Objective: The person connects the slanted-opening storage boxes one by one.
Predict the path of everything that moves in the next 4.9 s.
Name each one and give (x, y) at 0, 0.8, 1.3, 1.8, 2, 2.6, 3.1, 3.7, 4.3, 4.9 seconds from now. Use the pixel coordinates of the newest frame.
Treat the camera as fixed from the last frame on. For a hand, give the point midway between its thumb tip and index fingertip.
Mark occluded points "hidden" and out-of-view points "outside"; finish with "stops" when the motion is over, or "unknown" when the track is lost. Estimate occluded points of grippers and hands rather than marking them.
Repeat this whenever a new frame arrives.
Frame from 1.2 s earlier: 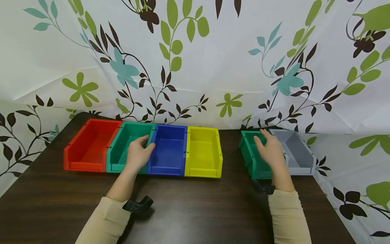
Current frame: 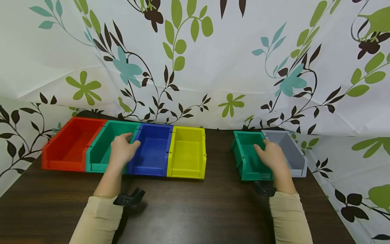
connected row of red, green, blue and yellow storage boxes: (130, 148) (123, 150) stops
green storage box: (252, 156) (241, 158) (227, 157) (227, 157) (226, 156) (224, 150) (222, 148) (220, 148) stops
left hand: (129, 137) (131, 131) (159, 141) stops
right hand: (261, 142) (248, 144) (240, 143) (239, 146) (239, 145) (238, 140) (236, 138) (234, 138) (233, 135) (227, 130)

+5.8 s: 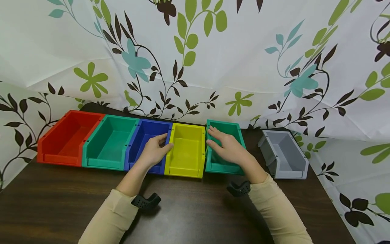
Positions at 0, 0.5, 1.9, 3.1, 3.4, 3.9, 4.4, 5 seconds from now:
green storage box: (225, 148) (225, 148) (223, 152) (222, 154) (222, 154) (221, 154) (215, 154) (217, 153)
right hand: (206, 136) (206, 137) (204, 143) (203, 145) (204, 146) (228, 141) (253, 140) (286, 137)

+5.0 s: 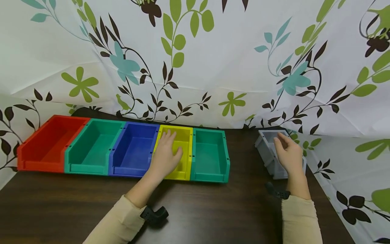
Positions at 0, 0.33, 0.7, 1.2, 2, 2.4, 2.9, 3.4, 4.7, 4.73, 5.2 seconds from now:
gray storage box: (280, 154) (280, 154) (280, 154) (265, 151) (253, 148) (250, 148) (251, 150) (250, 150) stops
left hand: (176, 140) (191, 145) stops
right hand: (279, 136) (294, 140) (300, 148) (280, 151) (268, 146) (267, 146) (267, 146) (267, 146) (265, 146) (265, 145) (255, 136)

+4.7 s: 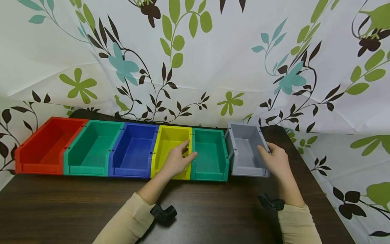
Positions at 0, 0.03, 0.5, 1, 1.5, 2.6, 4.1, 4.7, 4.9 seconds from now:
right hand: (263, 144) (264, 143) (253, 135) (231, 136) (229, 137) (228, 138) (226, 143) (222, 148) (223, 147)

